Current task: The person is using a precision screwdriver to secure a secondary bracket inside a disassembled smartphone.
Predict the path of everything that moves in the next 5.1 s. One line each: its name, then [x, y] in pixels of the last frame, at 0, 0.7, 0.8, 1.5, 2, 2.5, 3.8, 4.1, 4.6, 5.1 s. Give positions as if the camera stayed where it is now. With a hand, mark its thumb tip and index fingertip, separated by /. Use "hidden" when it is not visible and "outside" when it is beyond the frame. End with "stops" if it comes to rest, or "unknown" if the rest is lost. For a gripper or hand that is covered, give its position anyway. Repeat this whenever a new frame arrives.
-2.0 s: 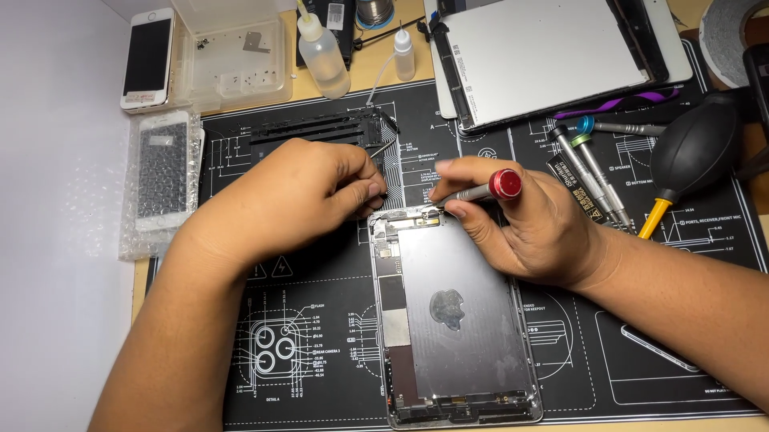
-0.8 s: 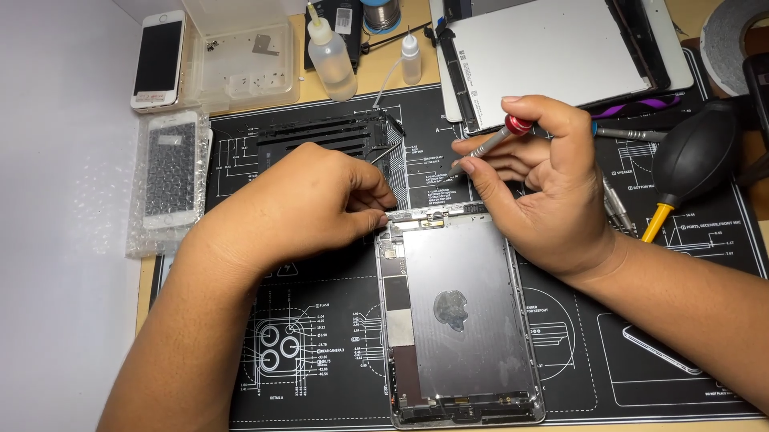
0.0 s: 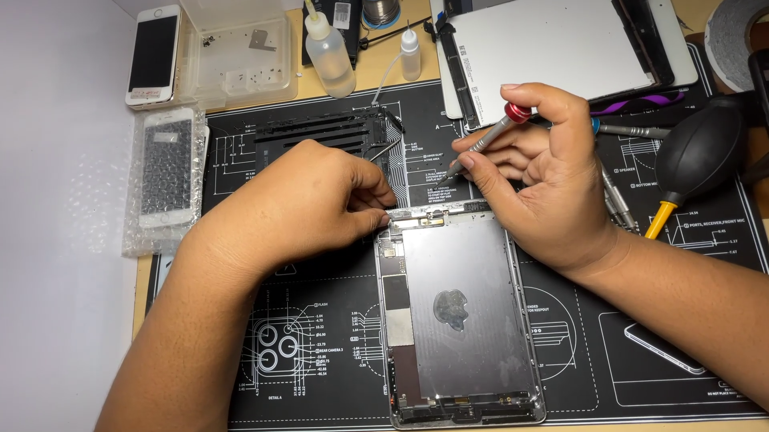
precision screwdriver with red cap: [488, 139] [488, 140] [487, 142] [459, 197] [455, 196] [439, 206] [431, 202] [435, 196] stops
left hand: [377, 220]/[388, 210] [381, 223]/[390, 214] [384, 222]/[391, 216] [400, 216]/[391, 209] stops
right hand: [468, 164]/[508, 99] [468, 164]/[508, 99] [468, 166]/[511, 104] [447, 210]/[475, 175] [447, 211]/[471, 170] [439, 221]/[450, 191] [441, 215]/[434, 185] [441, 208]/[439, 169] [431, 215]/[446, 169] [429, 209]/[435, 172]

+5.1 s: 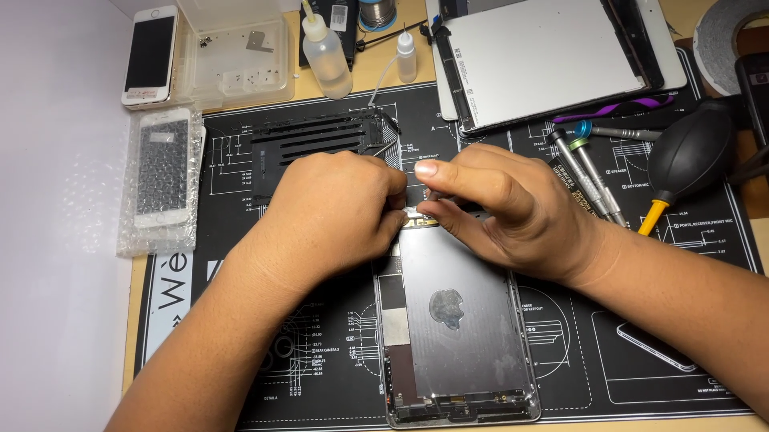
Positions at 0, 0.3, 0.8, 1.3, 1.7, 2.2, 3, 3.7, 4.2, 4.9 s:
precision screwdriver with red cap: [431, 194] [432, 192] [429, 198] [432, 192] [436, 193] [436, 194] [438, 193] [452, 186] [455, 181] [471, 167]
left hand: [398, 212]/[389, 211] [397, 213]/[388, 213] [396, 214]/[385, 212] [398, 213]/[385, 211] [416, 209]/[387, 204] [416, 210]/[384, 208] [385, 210]/[385, 215] [366, 206]/[388, 206] [361, 209]/[380, 209] [364, 197]/[371, 198]
right hand: [424, 207]/[430, 169] [425, 206]/[434, 169] [428, 214]/[428, 176] [432, 209]/[435, 170] [432, 209]/[439, 168] [434, 207]/[441, 169] [437, 208]/[446, 165] [448, 203]/[472, 153] [449, 198]/[478, 149] [461, 183]/[496, 127]

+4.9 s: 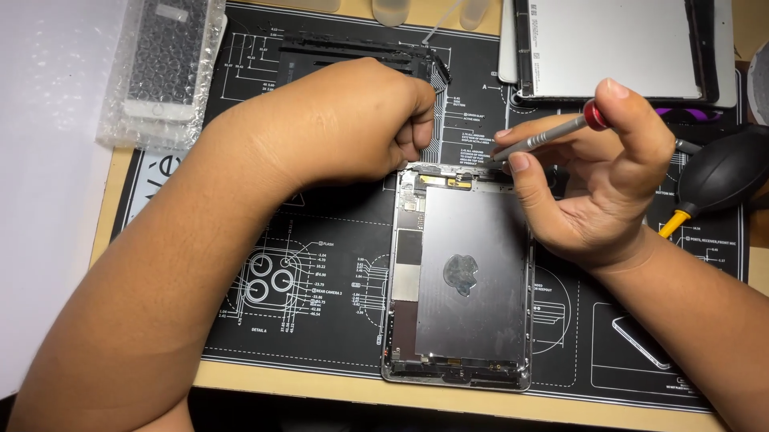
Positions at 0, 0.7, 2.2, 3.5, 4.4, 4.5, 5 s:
precision screwdriver with red cap: [547, 137] [658, 153] [603, 185] [465, 217] [464, 217] [464, 217] [602, 226]
left hand: [403, 150]/[410, 152] [366, 102]/[378, 104] [425, 132]/[403, 145] [421, 153]/[367, 169] [417, 168]/[401, 171] [416, 168]/[400, 168] [422, 171]/[398, 172]
right hand: [519, 153]/[608, 95] [609, 152]/outside [564, 191]/[716, 168] [468, 208]/[435, 173] [467, 208]/[440, 172] [467, 207]/[439, 172] [576, 201]/[542, 186]

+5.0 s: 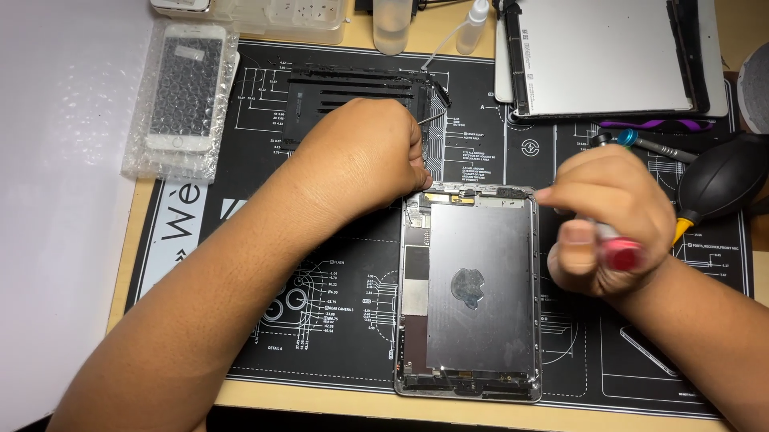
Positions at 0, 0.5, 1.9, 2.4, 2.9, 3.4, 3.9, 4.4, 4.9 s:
precision screwdriver with red cap: [604, 236] [590, 136] [539, 139] [558, 129] [558, 137] [574, 124] [576, 125] [573, 123] [610, 124]
left hand: [426, 183]/[403, 185] [426, 184]/[403, 184] [429, 186]/[404, 138] [433, 188]/[394, 89] [435, 187]/[377, 28] [434, 186]/[396, 45] [434, 188]/[401, 51] [433, 189]/[402, 54] [432, 187]/[404, 65]
right hand: [579, 213]/[545, 198] [557, 137]/[594, 95] [527, 147]/[566, 104] [553, 129]/[595, 88] [548, 137]/[598, 97] [577, 123]/[638, 73] [576, 123]/[646, 68] [572, 122]/[624, 81] [619, 118]/[710, 73]

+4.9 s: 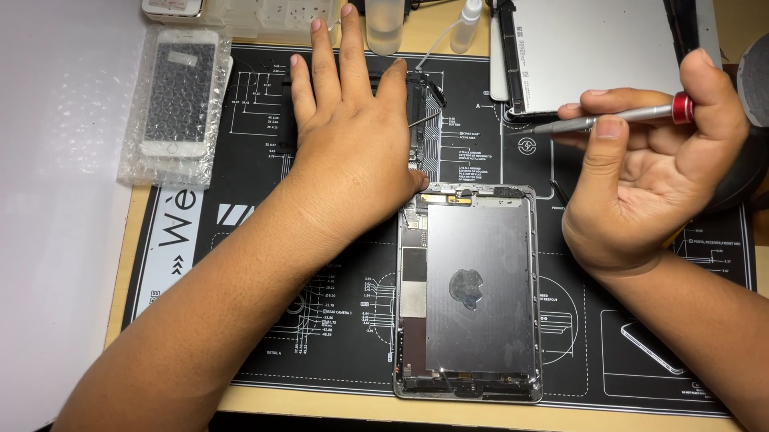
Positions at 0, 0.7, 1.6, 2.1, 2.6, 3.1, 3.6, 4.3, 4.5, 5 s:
precision screwdriver with red cap: [604, 120] [578, 121] [536, 125] [530, 143] [531, 142] [529, 142] [512, 168] [504, 169] [503, 169] [502, 176]
left hand: [428, 187]/[397, 64] [428, 189]/[395, 62] [428, 189]/[395, 61] [419, 183]/[426, 119] [424, 190]/[424, 157] [418, 192]/[413, 141] [423, 189]/[407, 86] [424, 189]/[404, 83] [424, 190]/[401, 83] [423, 149]/[419, 103]
right hand: [613, 114]/[704, 67] [590, 123]/[646, 68] [541, 123]/[576, 99] [533, 141]/[565, 120] [534, 138]/[566, 114] [536, 137]/[568, 115] [519, 173]/[549, 139] [511, 170]/[531, 128] [511, 170]/[530, 126] [503, 177]/[527, 131]

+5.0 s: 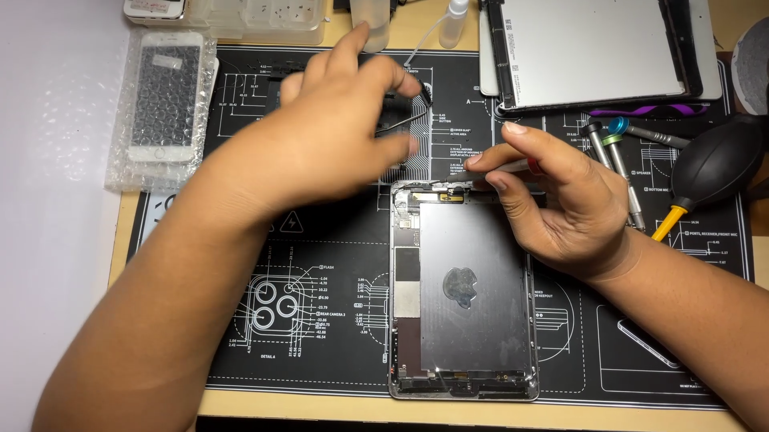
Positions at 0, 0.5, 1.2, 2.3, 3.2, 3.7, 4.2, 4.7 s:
precision screwdriver with red cap: [490, 174] [492, 173] [491, 175] [488, 173] [488, 170] [487, 170] [487, 169] [513, 134]
left hand: [412, 148]/[408, 101] outside [374, 85]/outside [285, 101]/[311, 110] [384, 184]/[399, 189] [401, 172]/[395, 183] [408, 180]/[404, 188] [408, 178]/[404, 188]
right hand: [492, 175]/[514, 128] [491, 175]/[514, 126] [493, 177]/[516, 132] [493, 175]/[516, 128] [492, 172]/[515, 123] [493, 174]/[516, 123] [493, 173]/[518, 123] [520, 130]/[550, 88]

